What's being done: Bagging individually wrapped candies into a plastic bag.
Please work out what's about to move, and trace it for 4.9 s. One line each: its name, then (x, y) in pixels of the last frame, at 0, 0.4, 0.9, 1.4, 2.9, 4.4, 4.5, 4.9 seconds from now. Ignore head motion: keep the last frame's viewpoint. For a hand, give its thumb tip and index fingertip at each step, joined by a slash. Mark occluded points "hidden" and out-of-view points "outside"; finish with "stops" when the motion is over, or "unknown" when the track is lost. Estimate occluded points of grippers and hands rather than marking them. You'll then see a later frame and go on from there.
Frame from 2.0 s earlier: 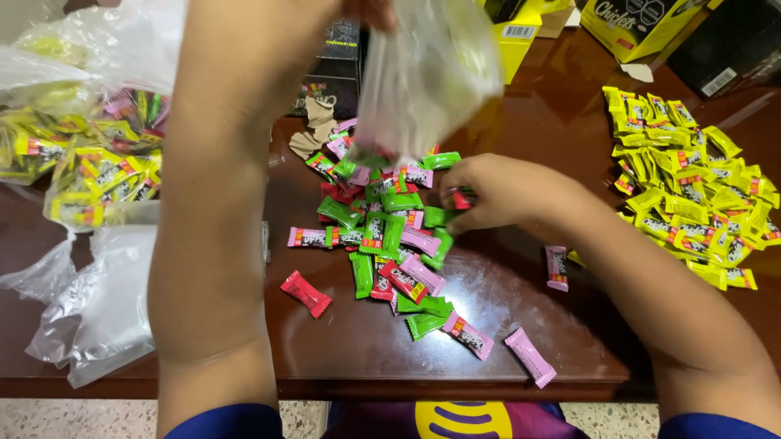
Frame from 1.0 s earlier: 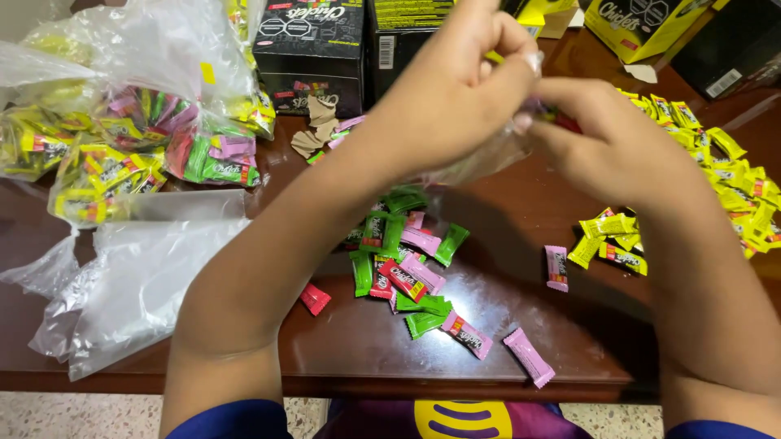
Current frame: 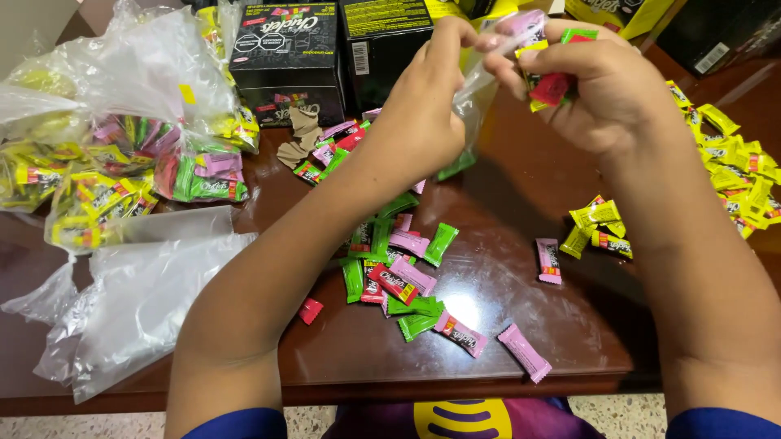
clear plastic bag: (470, 110) (494, 80) (482, 91) (457, 123) (483, 124) (496, 118) (497, 118) (503, 112)
handful of assorted wrapped candies: (545, 63) (521, 76) (494, 103) (468, 107) hidden hidden hidden hidden
left hand: (434, 113)/(475, 54) (469, 119)/(495, 56) (496, 128)/(483, 56) (438, 100)/(449, 45) (479, 115)/(474, 69) (492, 56)/(464, 24) (492, 58)/(466, 19) (496, 63)/(480, 12)
right hand: (522, 64)/(504, 30) (486, 73)/(492, 38) (476, 72)/(477, 73) (464, 90)/(458, 76) (517, 141)/(478, 122) (394, 249)/(401, 222) (401, 253)/(403, 230) (409, 242)/(426, 213)

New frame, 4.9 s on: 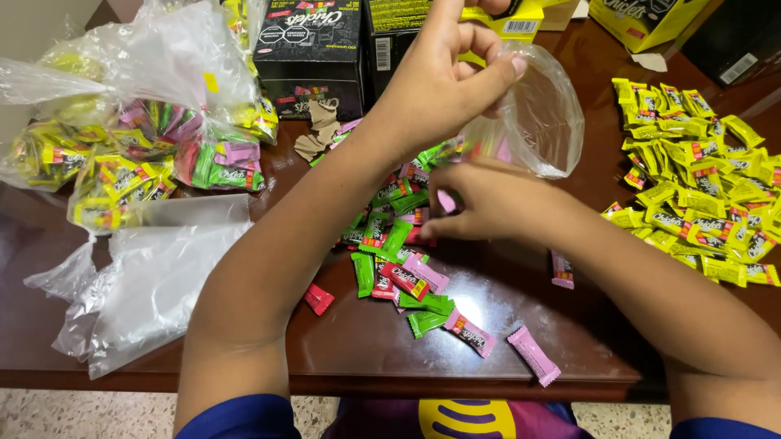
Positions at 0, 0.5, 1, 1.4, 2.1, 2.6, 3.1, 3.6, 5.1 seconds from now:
clear plastic bag: (522, 112) (520, 120) (517, 116) (521, 117) (518, 108) (517, 99) (495, 147) (483, 141) (477, 121)
handful of pink, red and yellow candies: (447, 201) (440, 224) (686, 61) (649, 102) (450, 220) (515, 180) (587, 79) (538, 86) (503, 75)
red Chiclets candy: (405, 280) (405, 280) (405, 280) (405, 280) (405, 280) (480, 185) (545, 82) (508, 97) hidden
left hand: (519, 63)/(504, 12) (522, 64)/(503, 13) (506, 57)/(492, 7) (510, 62)/(496, 13) (498, 49)/(481, 61) (517, 67)/(496, 8) (517, 82)/(523, 33) (508, 51)/(496, 1) (472, 102)/(478, 57)
right hand: (420, 239)/(438, 211) (462, 236)/(456, 220) (646, 105)/(679, 83) (620, 129)/(658, 127) (418, 270)/(423, 234) (506, 198)/(474, 200) (568, 94)/(540, 95) (513, 97)/(501, 110) (488, 82)/(469, 60)

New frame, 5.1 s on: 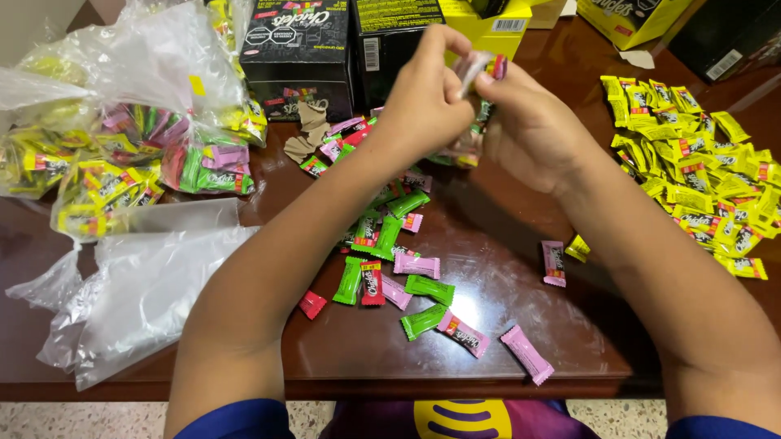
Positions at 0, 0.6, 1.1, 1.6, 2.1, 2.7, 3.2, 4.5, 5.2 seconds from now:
clear plastic bag: (466, 122) (509, 90) (524, 102) (505, 138) (573, 104) (573, 104) (573, 104) (612, 82) (517, 95)
handful of green, pink and yellow candies: hidden hidden hidden hidden hidden (424, 192) (437, 163) (724, 10) (659, 46)
left hand: (461, 103)/(466, 57) (487, 125)/(504, 58) (526, 73)/(502, 32) (533, 86)/(522, 58) (407, 126)/(431, 79) (411, 83)/(421, 54) (412, 81)/(420, 50) (535, 144)/(634, 106) (509, 57)/(509, 61)
right hand: (475, 84)/(457, 60) (510, 131)/(498, 115) (601, 56)/(599, 35) (527, 85)/(517, 80) (425, 189)/(406, 171) (431, 201)/(424, 184) (436, 196)/(424, 167) (673, 33)/(670, 34) (683, 25)/(660, 31)

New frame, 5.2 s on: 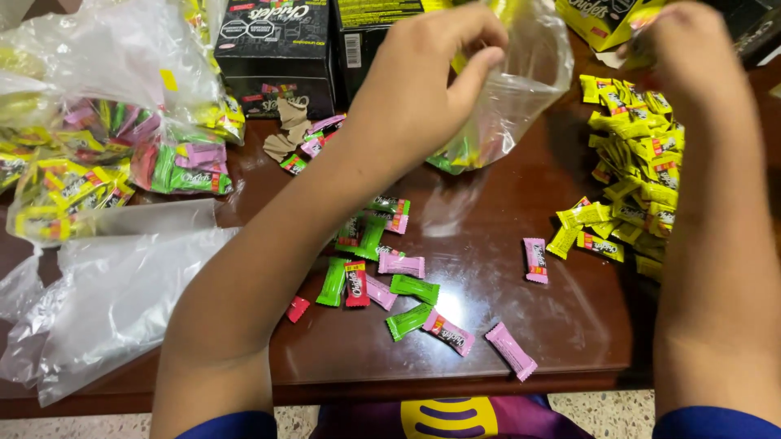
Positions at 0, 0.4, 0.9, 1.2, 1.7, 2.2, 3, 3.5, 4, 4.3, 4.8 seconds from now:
clear plastic bag: (506, 91) (482, 77) (488, 83) (505, 86) (493, 121) (498, 111) (478, 90) (485, 77) (541, 104) (538, 98) (508, 89)
handful of green, pink and yellow candies: (637, 46) (484, 147) (423, 214) (547, 160) (555, 57) (539, 60) (511, 61) (508, 76) hidden hidden hidden
left hand: (498, 53)/(498, 57) (425, 82)/(474, 32) (430, 93)/(491, 46) (457, 120)/(528, 37) (483, 110)/(528, 6) (518, 134)/(535, 31) (486, 102)/(497, 20) (485, 99)/(514, 22) (524, 126)/(549, 64) (528, 117)/(558, 40) (480, 68)/outside
right hand: (659, 26)/(637, 32) (451, 192)/(459, 163) (420, 231)/(414, 221) (548, 168)/(508, 159) (503, 72)/(524, 75) (511, 67)/(504, 57) (474, 73)/(471, 55) (490, 105)/(483, 48) (551, 141)/(531, 143) (548, 124)/(533, 63) (573, 237)/(595, 208)

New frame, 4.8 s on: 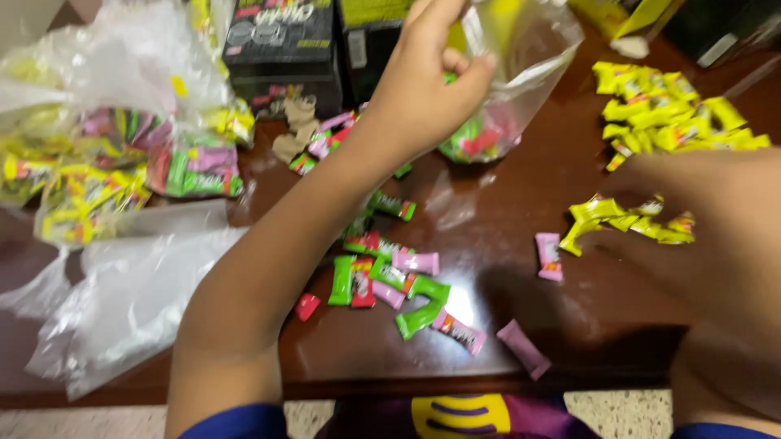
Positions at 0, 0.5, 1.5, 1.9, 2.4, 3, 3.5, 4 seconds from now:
clear plastic bag: (512, 79) (526, 81) stops
handful of mixed wrapped candies: hidden (508, 234) (432, 252) (432, 266) (412, 220) (387, 231) (403, 204) (434, 185)
pink wrapped candy: (549, 256) (508, 234) hidden hidden hidden hidden hidden hidden
green wrapped candy: (419, 320) (419, 320) (419, 320) (418, 315) (430, 290) (438, 299) stops
left hand: (483, 59)/outside (503, 72)/outside (504, 65)/(502, 5) (504, 68)/(510, 17) (501, 67)/(507, 23) (501, 65)/(506, 14) (499, 62)/(503, 28) (501, 65)/(503, 19)
right hand: (581, 231)/(605, 201) (509, 242)/(495, 244) (431, 298)/(418, 269) (436, 298)/(423, 275) (409, 237)/(394, 225) (364, 246)/(377, 242) (383, 169)/(370, 195) (409, 162)/(415, 169)

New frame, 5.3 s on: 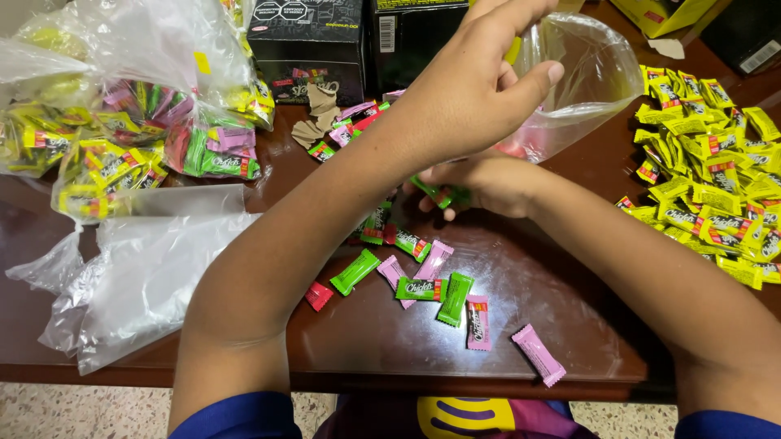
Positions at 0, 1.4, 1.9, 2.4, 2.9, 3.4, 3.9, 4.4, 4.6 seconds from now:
clear plastic bag: (574, 85) (566, 89) (574, 90) (574, 81) (574, 91) (571, 97) (568, 94) (523, 78) (524, 113)
handful of mixed wrapped candies: (442, 191) (656, 104) (556, 188) (492, 166) (457, 202) (418, 254) (312, 310) (541, 109) (615, 56)
yellow wrapped candy: (578, 226) (578, 226) (572, 216) (490, 174) (461, 212) hidden hidden hidden (634, 62)
left hand: (549, 68)/(556, 4) (552, 77)/(564, 7) (551, 78)/(559, 9) (536, 72)/(560, 11) (538, 77)/(560, 16) (544, 84)/(562, 17) (540, 81)/(555, 21) (516, 32)/(528, 24) (517, 37)/(536, 28)
right hand: (423, 179)/(408, 185) (612, 154)/(654, 135) (568, 224)/(564, 215) (494, 183)/(480, 180) (439, 242)/(432, 216) (435, 257)/(382, 244) (335, 302)/(318, 297) (495, 144)/(509, 154) (620, 20)/(584, 32)

